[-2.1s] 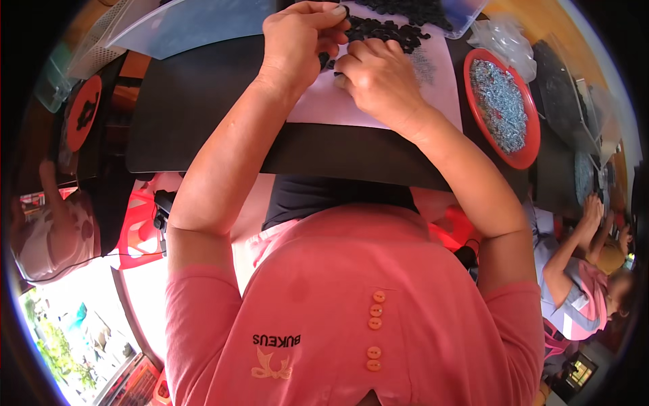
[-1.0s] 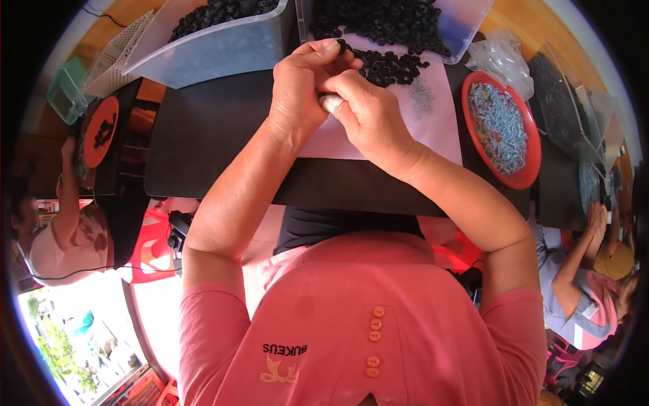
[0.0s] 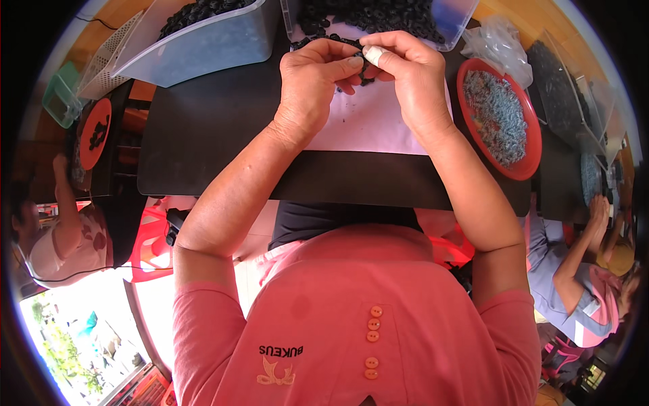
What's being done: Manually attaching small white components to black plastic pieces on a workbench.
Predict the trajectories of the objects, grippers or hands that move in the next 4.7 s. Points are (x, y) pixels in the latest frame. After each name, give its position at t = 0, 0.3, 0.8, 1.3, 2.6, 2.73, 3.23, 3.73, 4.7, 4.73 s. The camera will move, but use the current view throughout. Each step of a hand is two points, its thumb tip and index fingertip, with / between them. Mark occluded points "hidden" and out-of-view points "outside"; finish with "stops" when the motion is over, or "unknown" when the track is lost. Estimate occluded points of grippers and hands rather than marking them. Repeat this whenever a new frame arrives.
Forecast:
small black plastic piece: (361, 56) (363, 56) (369, 59) (375, 61) (379, 61) (376, 60) (374, 64) (378, 64) (367, 62) (368, 60)
left hand: (359, 58)/(359, 55) (360, 58)/(360, 58) (361, 63)/(362, 62) (366, 67)/(366, 67) (374, 67)/(372, 68) (373, 65)/(371, 65) (371, 70)/(367, 69) (371, 67)/(369, 65) (365, 66)/(361, 66) (363, 64)/(361, 65)
right hand: (371, 52)/(363, 45) (374, 54)/(365, 43) (382, 55)/(369, 45) (391, 56)/(371, 43) (392, 55)/(390, 38) (390, 53)/(386, 37) (391, 58)/(371, 38) (396, 57)/(378, 39) (374, 63)/(365, 54) (376, 63)/(366, 48)

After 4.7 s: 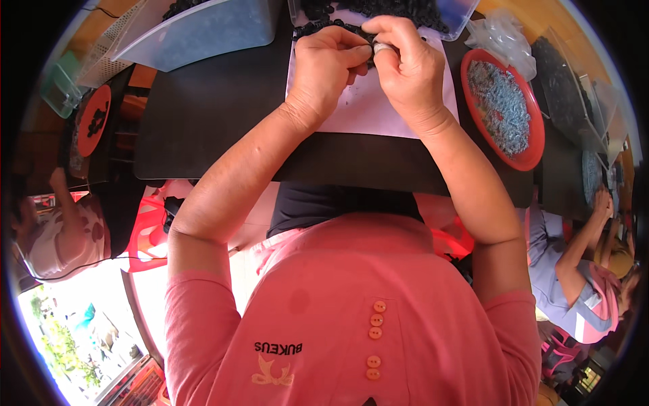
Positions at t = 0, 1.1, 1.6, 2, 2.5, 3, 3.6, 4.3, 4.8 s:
small black plastic piece: hidden hidden hidden (430, 31) (398, 53) (387, 47) hidden hidden (382, 52)
small black plastic ring piece: hidden hidden hidden hidden hidden hidden hidden (308, 74) (337, 66)
left hand: (366, 48)/(364, 49) (328, 7)/(334, 13) (360, 51)/(361, 44) (400, 85)/(395, 74) (389, 59)/(384, 66) (377, 46)/(377, 56) (405, 18)/(410, 32) (302, 73)/(301, 66) (333, 76)/(324, 63)
right hand: (379, 47)/(369, 31) (369, 46)/(378, 17) (455, 20)/(457, 13) (435, 35)/(436, 31) (405, 53)/(402, 51) (396, 50)/(395, 41) (416, 30)/(405, 21) (406, 41)/(400, 36) (388, 53)/(385, 48)

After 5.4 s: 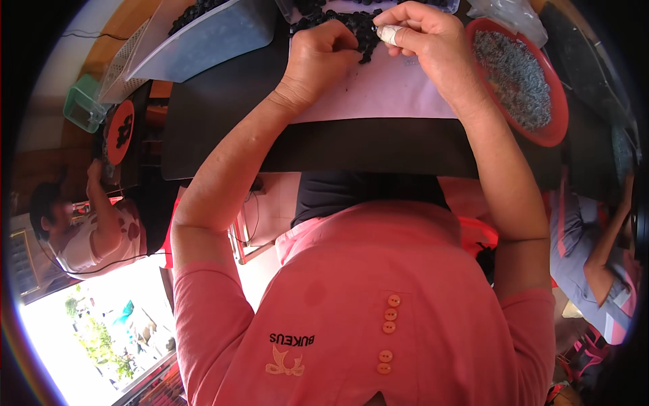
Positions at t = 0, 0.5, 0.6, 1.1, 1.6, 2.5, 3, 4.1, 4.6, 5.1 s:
small black plastic piece: (375, 28) (375, 29) (377, 26) (374, 37) (363, 30) (368, 43) (337, 14) (359, 27) (360, 30) (367, 36)
small black plastic ring piece: (359, 50) (370, 24) (372, 24) hidden hidden hidden hidden hidden hidden hidden
left hand: (355, 58)/(351, 43) (358, 20)/(369, 22) (358, 18)/(369, 21) (361, 30)/(368, 33) (347, 26)/(362, 29) (362, 38)/(369, 42) (326, 14)/(332, 16) (352, 29)/(354, 30) (354, 34)/(355, 34) (359, 38)/(362, 40)
right hand: (383, 30)/(379, 27) (389, 34)/(382, 24) (394, 32)/(386, 22) (394, 36)/(382, 27) (383, 38)/(367, 24) (381, 45)/(362, 34) (383, 54)/(376, 51) (369, 20)/(362, 23) (368, 25)/(360, 20) (381, 34)/(364, 24)

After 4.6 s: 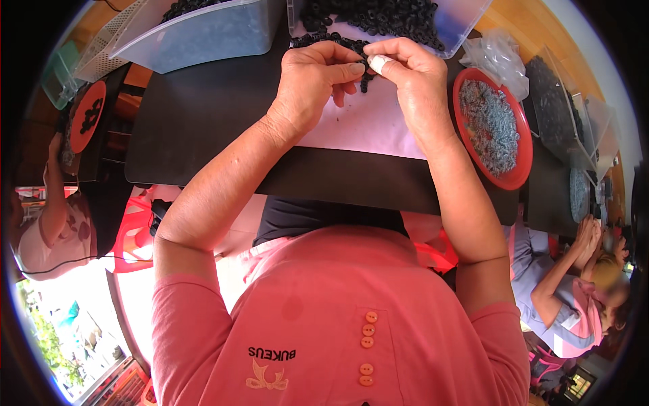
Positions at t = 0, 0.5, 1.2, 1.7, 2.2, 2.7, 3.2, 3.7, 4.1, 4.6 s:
left hand: (359, 65)/(360, 65) (363, 70)/(363, 72) (368, 75)/(367, 75) (369, 79)/(367, 78) (358, 62)/(359, 67) (362, 65)/(363, 73) (349, 40)/(346, 46) (340, 29)/(340, 27) (376, 59)/(374, 56) (384, 90)/(385, 85)
right hand: (376, 60)/(369, 53) (386, 71)/(372, 58) (391, 69)/(377, 53) (380, 73)/(365, 64) (371, 70)/(369, 39) (372, 77)/(376, 65) (371, 68)/(380, 44) (455, 44)/(457, 34) (416, 77)/(415, 70) (419, 71)/(420, 68)

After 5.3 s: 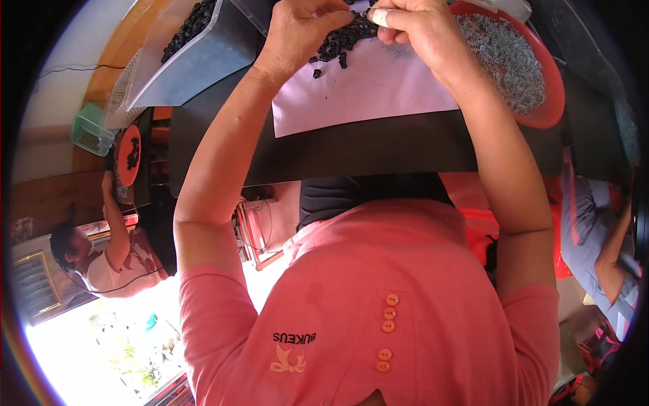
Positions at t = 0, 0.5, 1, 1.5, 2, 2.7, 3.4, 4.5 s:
small black plastic piece: (367, 14) (368, 19) (368, 22) (372, 22) (370, 24) (366, 21) (352, 21) (344, 16)
left hand: (345, 21)/(343, 20) (341, 37)/(337, 29) (340, 35)/(338, 27) (342, 32)/(341, 25) (340, 27)/(339, 20) (352, 17)/(362, 21) (340, 18)/(342, 21) (331, 13)/(334, 15)
right hand: (375, 14)/(376, 25) (379, 17)/(381, 27) (381, 21)/(373, 24) (381, 23)/(376, 28) (380, 24)/(373, 25) (377, 20)/(375, 19) (370, 31)/(354, 19) (362, 16)/(356, 16)

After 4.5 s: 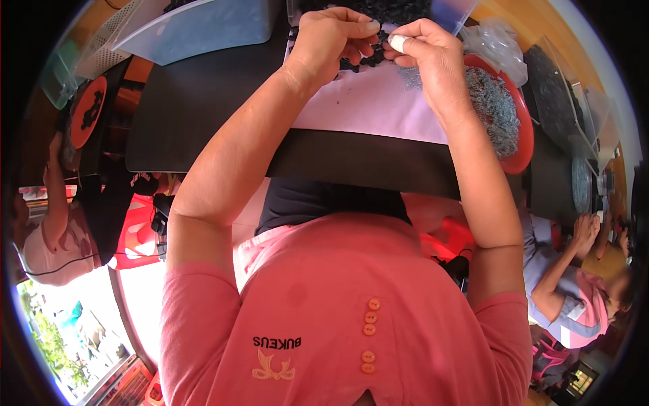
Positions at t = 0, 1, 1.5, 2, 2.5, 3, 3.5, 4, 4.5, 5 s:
small black plastic piece: (381, 32) (393, 41) (391, 45) (394, 42) (395, 42) (395, 44) (396, 42) (395, 42) (400, 48) (400, 50)
left hand: (371, 25)/(372, 28) (387, 45)/(386, 44) (384, 50)/(385, 49) (386, 46)/(387, 44) (389, 43)/(387, 42) (387, 43)/(390, 45) (385, 39)/(390, 41) (385, 41)/(387, 43) (394, 51)/(394, 52) (388, 54)/(389, 55)
right hand: (396, 39)/(390, 37) (411, 36)/(401, 25) (402, 44)/(391, 33) (407, 42)/(396, 32) (410, 43)/(399, 34) (408, 44)/(401, 38) (408, 45)/(405, 35) (407, 48)/(401, 34) (416, 47)/(407, 33) (412, 53)/(401, 39)

